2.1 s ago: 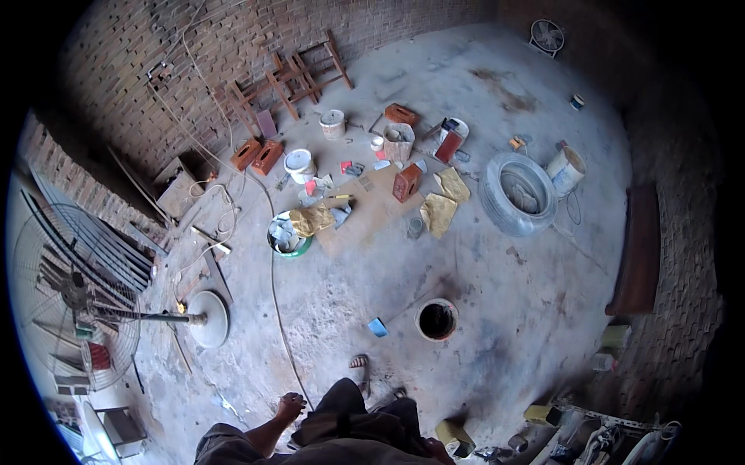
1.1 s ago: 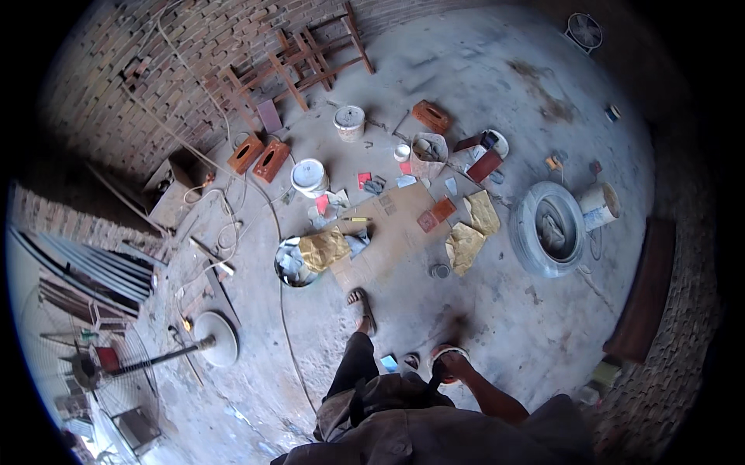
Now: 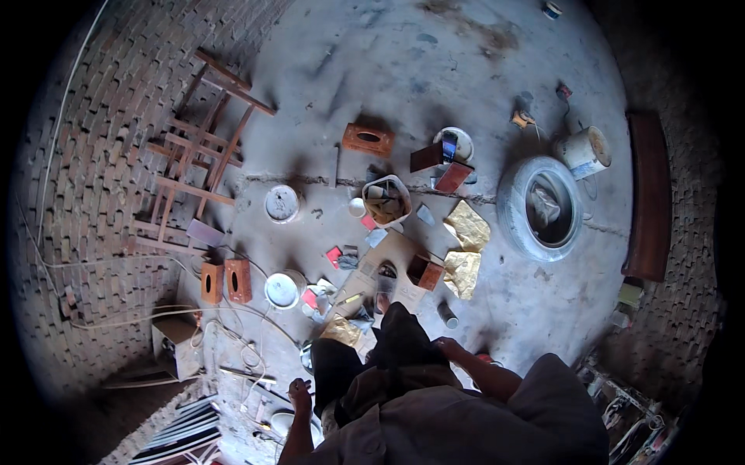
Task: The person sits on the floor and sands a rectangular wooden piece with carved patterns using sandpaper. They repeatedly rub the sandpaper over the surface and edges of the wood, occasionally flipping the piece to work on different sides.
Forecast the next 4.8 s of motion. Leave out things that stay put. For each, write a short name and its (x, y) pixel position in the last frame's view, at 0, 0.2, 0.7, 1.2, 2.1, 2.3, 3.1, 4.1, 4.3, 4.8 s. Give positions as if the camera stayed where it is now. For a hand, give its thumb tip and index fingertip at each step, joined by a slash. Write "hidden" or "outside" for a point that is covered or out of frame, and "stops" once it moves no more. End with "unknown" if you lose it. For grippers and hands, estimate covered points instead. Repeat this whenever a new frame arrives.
white cigarette: hidden hidden hidden hidden hidden hidden (292, 242) (315, 250) (318, 251) (324, 278)
left hand: (298, 379)/(300, 377) (282, 347)/(281, 344) (297, 250)/(295, 242) (303, 232)/(308, 223) (337, 236)/(341, 229) (355, 232)/(358, 232) (328, 262)/(349, 256) (330, 272)/(344, 277) (327, 272)/(341, 278) (322, 297)/(337, 302)
right hand: (432, 343)/(429, 345) (423, 346)/(420, 349) (387, 336)/(379, 338) (314, 349)/(313, 345) (285, 350)/(281, 346) (321, 335)/(323, 334) (311, 281)/(313, 276) (414, 276)/(436, 286) (424, 273)/(450, 286) (427, 280)/(441, 293)

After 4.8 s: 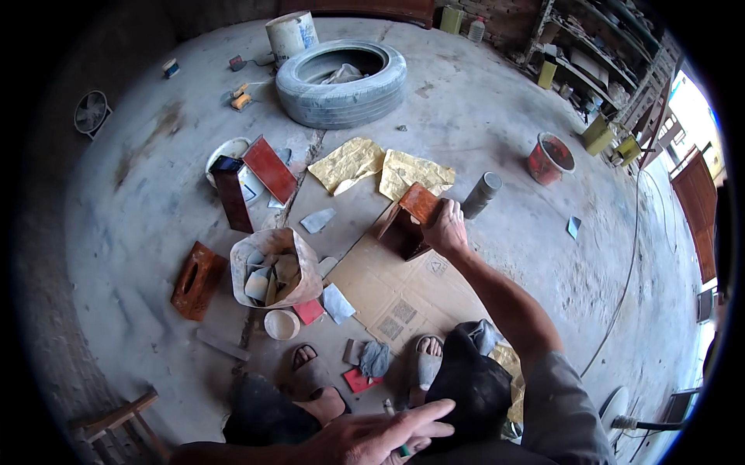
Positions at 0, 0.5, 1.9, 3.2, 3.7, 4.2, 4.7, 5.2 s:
carved rectangular wooden box: (411, 219) (432, 240) (411, 280) (423, 285) stops
white lidded paint bucket: (394, 452) (394, 452) (394, 452) (394, 452) (394, 452) (393, 444) (376, 439) (375, 438)
white cigarette: (390, 410) (454, 449) (462, 442) stops
left hand: (422, 449)/(444, 410) outside/(537, 461) (392, 305)/(395, 304) (376, 346)/(352, 297) (305, 372)/(305, 367) (333, 435)/(333, 433) (323, 414)/(323, 410) (327, 328)/(332, 316)
right hand: (418, 223)/(441, 201) (433, 257)/(464, 237) (401, 353)/(412, 322) (418, 380)/(415, 369) (411, 390)/(409, 381) (410, 404)/(409, 397) (402, 402)/(402, 394) (403, 396)/(404, 386)

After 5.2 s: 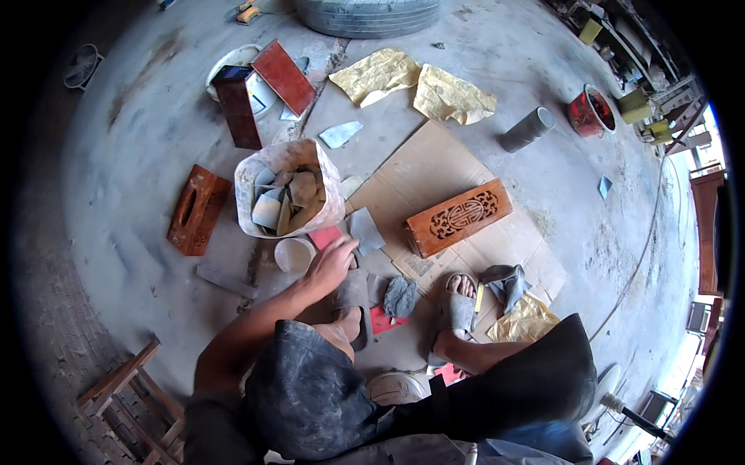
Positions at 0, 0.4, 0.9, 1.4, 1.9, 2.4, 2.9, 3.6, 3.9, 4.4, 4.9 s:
pale blue-grey sandpaper sheet: (365, 230) (368, 243) (417, 216) (427, 198) (403, 171) (430, 189) (436, 198) (457, 225) (514, 211) (521, 230) (500, 203)
left hand: (347, 258)/(353, 244) (357, 228)/(366, 216) (391, 224)/(388, 226) (406, 206)/(404, 215) (381, 156)/(414, 162) (404, 203)/(405, 208) (408, 207)/(410, 219) (419, 227)/(419, 233) (432, 226)/(425, 214) (458, 219)/(441, 200) (457, 218)/(441, 200)
right hand: (423, 338)/(422, 327) (422, 322)/(421, 311) (467, 246)/(455, 243) (456, 187)/(444, 206) (432, 178)/(421, 180) (447, 188)/(435, 200) (451, 202)/(435, 208) (462, 239)/(445, 242) (515, 222)/(508, 207) (506, 243)/(516, 220) (486, 214)/(497, 192)

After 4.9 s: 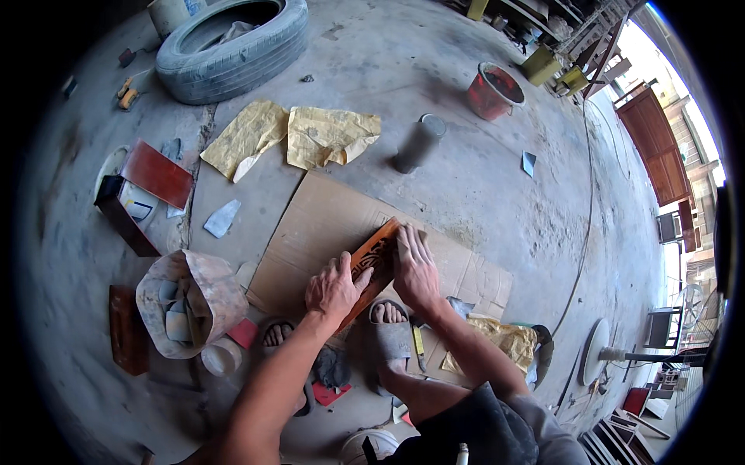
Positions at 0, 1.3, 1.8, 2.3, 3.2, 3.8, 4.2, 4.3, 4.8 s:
pale blue-grey sandpaper sheet: (413, 241) (414, 234) (414, 227) (389, 242) (400, 238) (418, 242) (412, 254) (387, 284) (422, 253)
left hand: (371, 271)/(348, 257) (366, 264)/(351, 257) (356, 259)/(346, 264) stops
right hand: (402, 255)/(407, 227) (397, 255)/(399, 228) (394, 251)/(392, 224) (384, 261)/(380, 233) (395, 265)/(390, 237) (406, 269)/(402, 239) (402, 284)/(398, 256) (397, 295)/(390, 268) (407, 285)/(403, 256)

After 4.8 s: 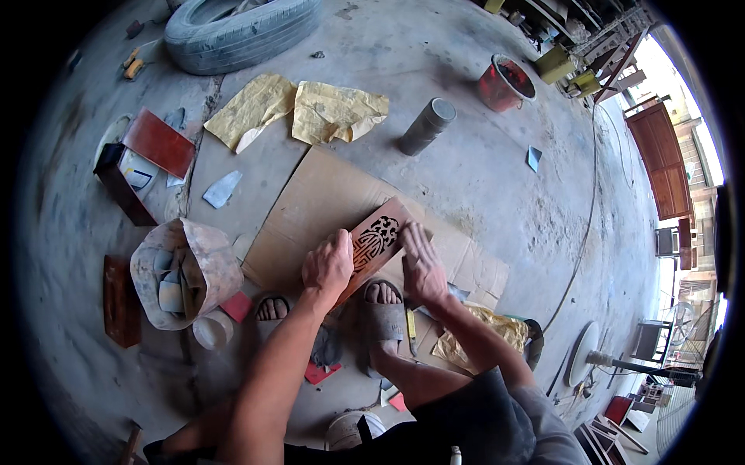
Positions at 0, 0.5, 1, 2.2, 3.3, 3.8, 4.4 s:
carved rectangular wooden box: (368, 246) (372, 247) (370, 244) (372, 243) (362, 252) stops
pale blue-grey sandpaper sheet: (418, 236) (385, 276) (418, 227) (415, 226) (398, 216) (405, 212) (382, 229)
left hand: (347, 238)/(340, 240) (350, 240)/(342, 243) (348, 240)/(340, 243) (349, 239)/(341, 243) (347, 243)/(341, 233) (318, 258)/(316, 255) (326, 260)/(327, 259)
right hand: (400, 267)/(399, 238) (387, 289)/(380, 263) (400, 251)/(404, 224) (397, 246)/(405, 218) (391, 236)/(388, 206) (396, 234)/(390, 204) (372, 261)/(362, 231)

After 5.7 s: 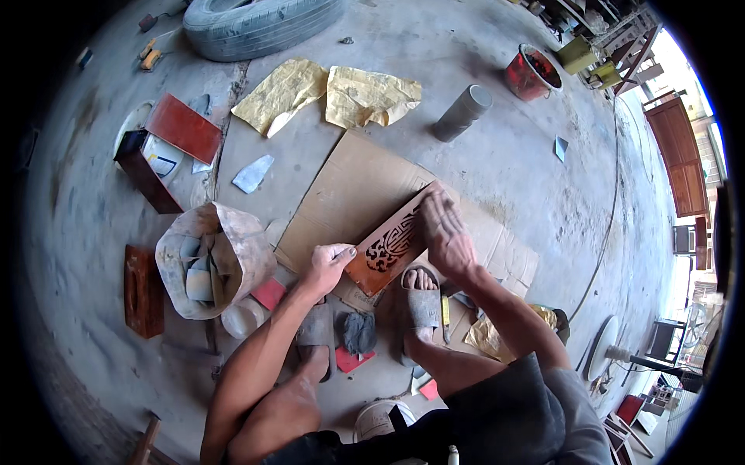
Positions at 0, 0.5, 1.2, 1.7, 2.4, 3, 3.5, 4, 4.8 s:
pale blue-grey sandpaper sheet: (440, 206) (384, 269) (393, 274) (435, 242) (455, 227) (461, 221) (392, 282) (448, 223) (395, 236)
right hand: (424, 238)/(418, 206) (391, 297)/(375, 269) (400, 297)/(385, 270) (430, 268)/(422, 236) (446, 253)/(443, 221) (452, 239)/(452, 211) (399, 307)/(379, 283) (440, 248)/(434, 218) (399, 260)/(384, 231)

